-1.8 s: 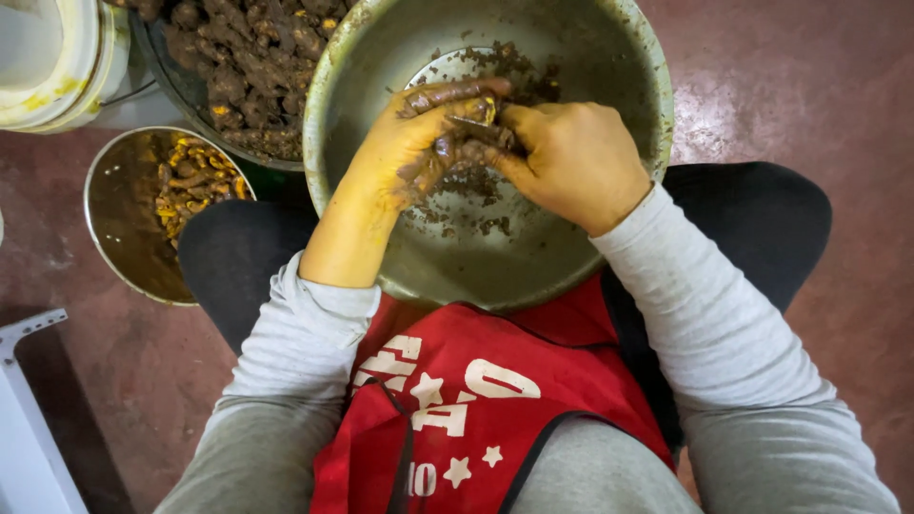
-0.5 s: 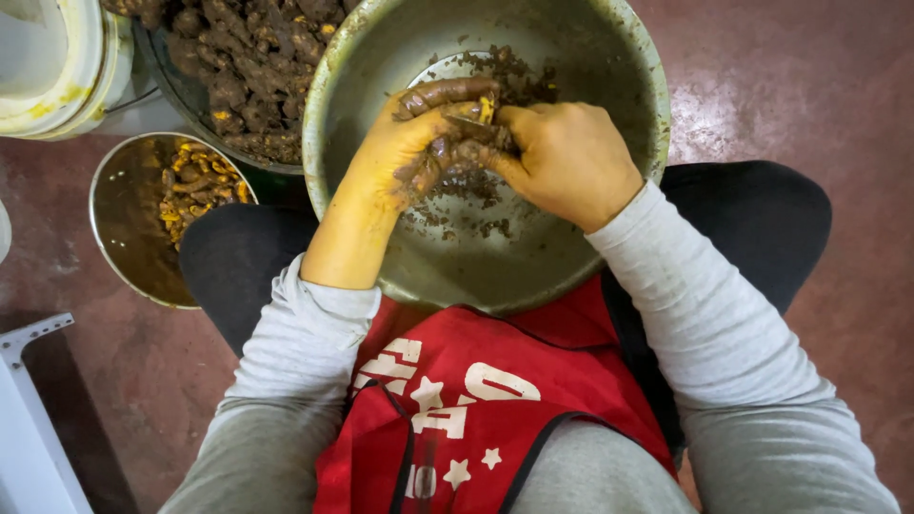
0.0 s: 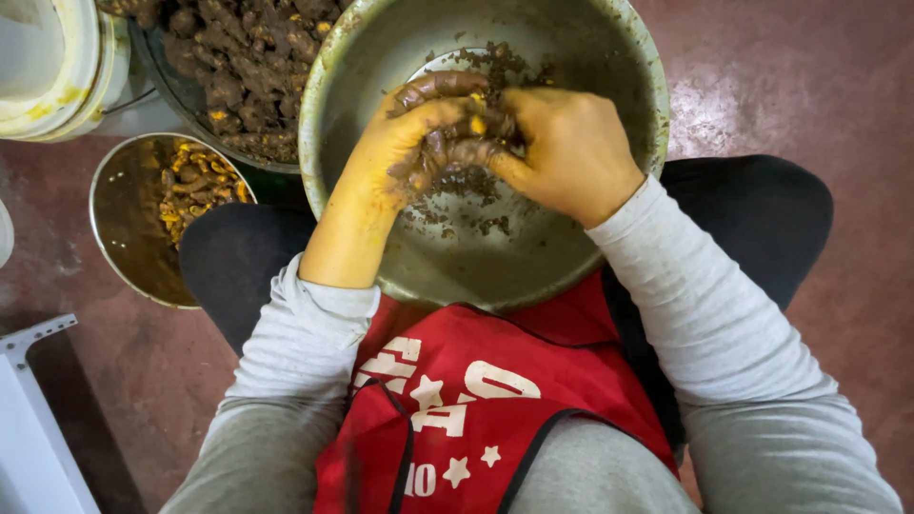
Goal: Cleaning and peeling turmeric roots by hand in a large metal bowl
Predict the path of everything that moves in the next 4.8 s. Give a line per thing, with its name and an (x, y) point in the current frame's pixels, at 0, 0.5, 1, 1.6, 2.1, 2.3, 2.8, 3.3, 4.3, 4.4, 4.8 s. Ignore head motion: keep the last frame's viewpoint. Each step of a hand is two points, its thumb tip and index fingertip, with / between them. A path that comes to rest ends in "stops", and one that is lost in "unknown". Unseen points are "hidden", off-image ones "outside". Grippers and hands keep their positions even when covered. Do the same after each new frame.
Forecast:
small paring knife: (500, 114) (506, 104) (510, 111) (492, 120) (506, 109) (493, 129) (495, 120) (499, 103) (483, 131) (500, 109) (499, 103)
right hand: (469, 156)/(512, 123) (474, 149)/(513, 98) (462, 163)/(512, 119) (466, 172)/(520, 126) (459, 169)/(521, 129) (464, 163)/(515, 131) (476, 150)/(508, 120) (465, 152)/(511, 107) (473, 156)/(506, 130) (464, 165)/(510, 120) (469, 152)/(511, 123)

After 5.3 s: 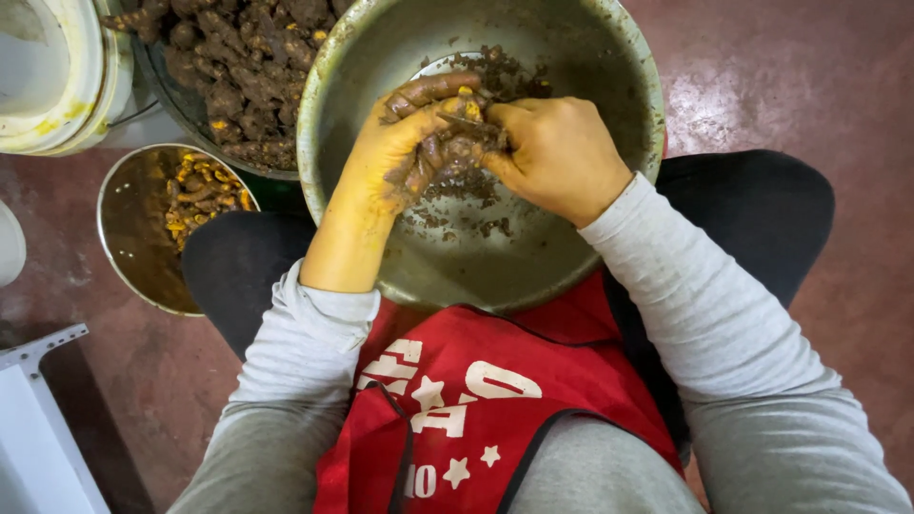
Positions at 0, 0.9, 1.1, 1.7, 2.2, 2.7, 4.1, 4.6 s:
small paring knife: (476, 124) (480, 105) (487, 116) (473, 108) (476, 95) (503, 51) (469, 112) (472, 120)
small turmeric piece: (470, 104) (463, 104) (458, 88) (454, 80) (467, 86) (465, 91) (452, 92) (457, 97)
left hand: (457, 114)/(475, 83) (457, 104)/(454, 91) (443, 85)/(449, 66) (444, 100)/(453, 55) (459, 104)/(455, 81) (457, 103)/(457, 69) (445, 105)/(459, 75) (447, 96)/(464, 74)
right hand: (476, 149)/(504, 132) (472, 130)/(506, 132) (460, 148)/(502, 140) (484, 128)/(506, 131) (489, 109)/(506, 112) (504, 77)/(526, 93) (462, 133)/(503, 118) (458, 145)/(501, 127)

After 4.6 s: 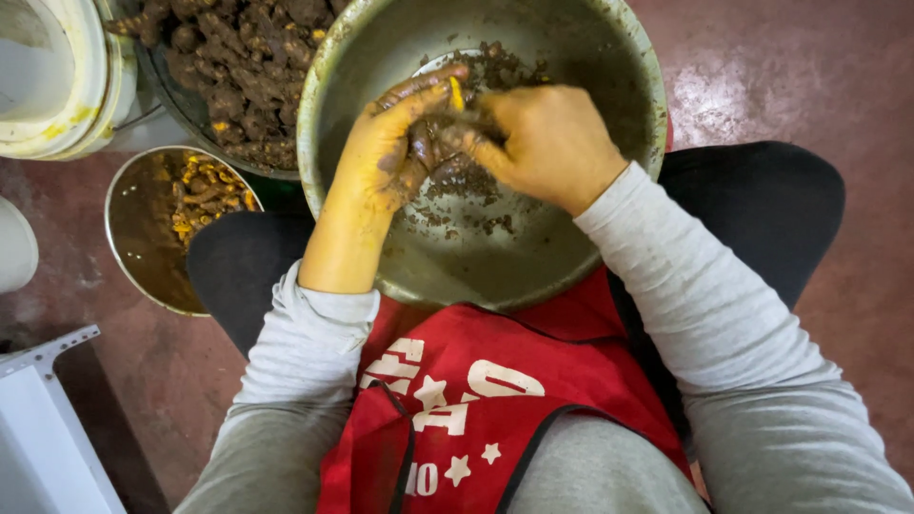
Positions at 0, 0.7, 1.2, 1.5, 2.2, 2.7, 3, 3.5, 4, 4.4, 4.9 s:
small paring knife: (471, 117) (467, 113) (481, 102) (475, 102) (482, 92) (470, 119) (486, 97) (487, 78) (484, 99) stops
small turmeric piece: (456, 94) (461, 95) (462, 98) (462, 106) (462, 115) (461, 101) (463, 108) (452, 88) (451, 86) (458, 81) (458, 82)
left hand: (445, 93)/(462, 70) (454, 103)/(474, 75) (452, 102)/(469, 74) (450, 104)/(468, 75) (456, 105)/(473, 79) (451, 99)/(466, 74) (455, 106)/(468, 74) (448, 93)/(451, 56) (452, 107)/(446, 66) stops
right hand: (457, 143)/(501, 123) (456, 141)/(503, 122) (459, 139)/(495, 109) (459, 136)/(502, 117) (450, 152)/(501, 98) (460, 142)/(498, 117) (453, 145)/(503, 100) (462, 124)/(509, 89) (465, 116)/(464, 50) (472, 117)/(464, 42) (467, 118)/(469, 40)

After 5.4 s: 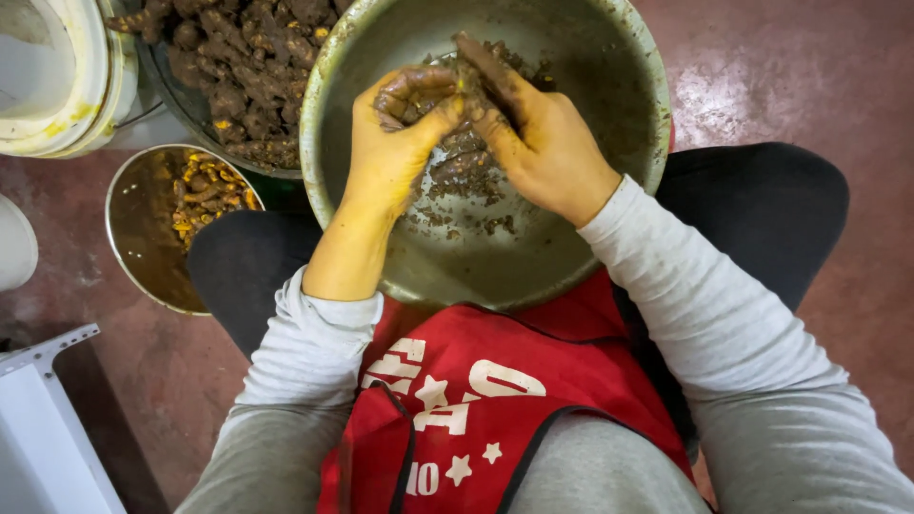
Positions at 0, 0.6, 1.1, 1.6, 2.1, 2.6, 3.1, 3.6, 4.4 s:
small paring knife: (488, 91) (493, 87) (491, 84) (488, 89) (509, 79) (523, 103) (523, 105) (475, 97) (472, 122)
long turmeric root: (460, 166) (460, 166) (460, 166) (460, 166) (460, 166) (456, 135) (452, 107) (440, 116) (442, 115)
left hand: (466, 106)/(448, 82) (467, 103)/(455, 82) (451, 94)/(451, 74) (459, 100)/(450, 84) (139, 134)/(115, 141) (417, 173)/(441, 161) (464, 119)/(474, 103) (398, 67)/(416, 55) (431, 62)/(464, 56)
right hand: (473, 106)/(465, 41) (476, 103)/(463, 48) (480, 102)/(467, 41) (471, 108)/(465, 43) (499, 101)/(497, 53) (540, 154)/(534, 107) (524, 135)/(509, 90) (493, 134)/(504, 132) (467, 142)/(485, 139)

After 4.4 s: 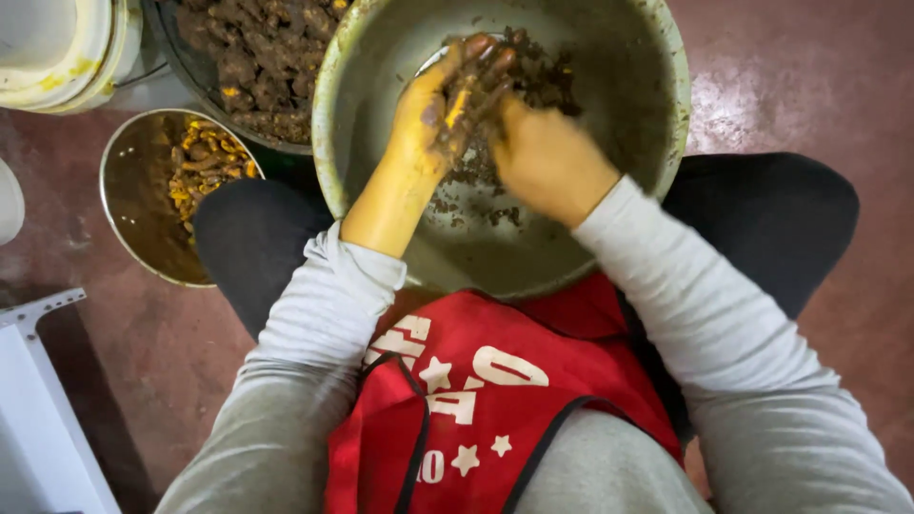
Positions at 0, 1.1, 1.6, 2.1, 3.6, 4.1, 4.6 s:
small paring knife: (488, 114) (444, 163) (469, 93) (499, 81) (480, 117) (498, 65) (457, 142)
long turmeric root: (458, 104) (448, 106) (456, 111) (460, 95) (460, 89) (455, 85) (446, 90)
left hand: (450, 50)/(483, 46) (434, 89)/(474, 50) (456, 81)/(470, 56) (438, 109)/(477, 59) (450, 69)/(489, 36) (434, 90)/(485, 28) (438, 64)/(469, 31)
right hand: (482, 134)/(500, 132) (454, 180)/(471, 167) (455, 141)/(471, 118) (502, 111)/(519, 109) (487, 131)/(504, 117) (496, 103)/(518, 113) (465, 160)/(490, 151)

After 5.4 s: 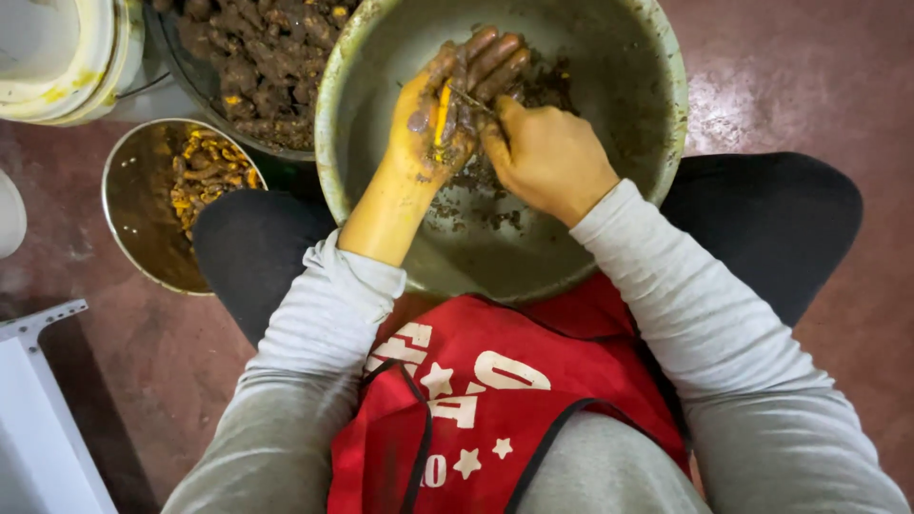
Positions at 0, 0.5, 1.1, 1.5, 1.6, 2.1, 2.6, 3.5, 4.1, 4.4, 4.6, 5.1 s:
small paring knife: (476, 104) (483, 77) (470, 109) (491, 98) (494, 87) (474, 98) (482, 92) (450, 147) (480, 101) (492, 94) (458, 139) (472, 133)
long turmeric root: (444, 113) (454, 101) (446, 120) (438, 94) (454, 102) (449, 115) (453, 103) (440, 94) (444, 101) (451, 103) (444, 98) (436, 94)
left hand: (451, 52)/(494, 37) (455, 55)/(491, 42) (462, 76)/(481, 60) (448, 52)/(485, 31) (459, 59)/(494, 38) (466, 69)/(492, 45) (456, 55)/(488, 33) (439, 41)/(459, 18) (449, 48)/(493, 26) (452, 47)/(498, 24) (450, 48)/(488, 27) (429, 56)/(475, 29)
right hand: (484, 126)/(504, 128) (460, 131)/(478, 99) (482, 149)/(503, 132) (494, 130)/(512, 132) (494, 114)/(510, 116) (456, 147)/(494, 121) (459, 133)/(492, 112) (462, 165)/(490, 162) (479, 126)/(504, 134) (487, 125)/(515, 131) (470, 153)/(498, 156) (470, 149)/(503, 154)

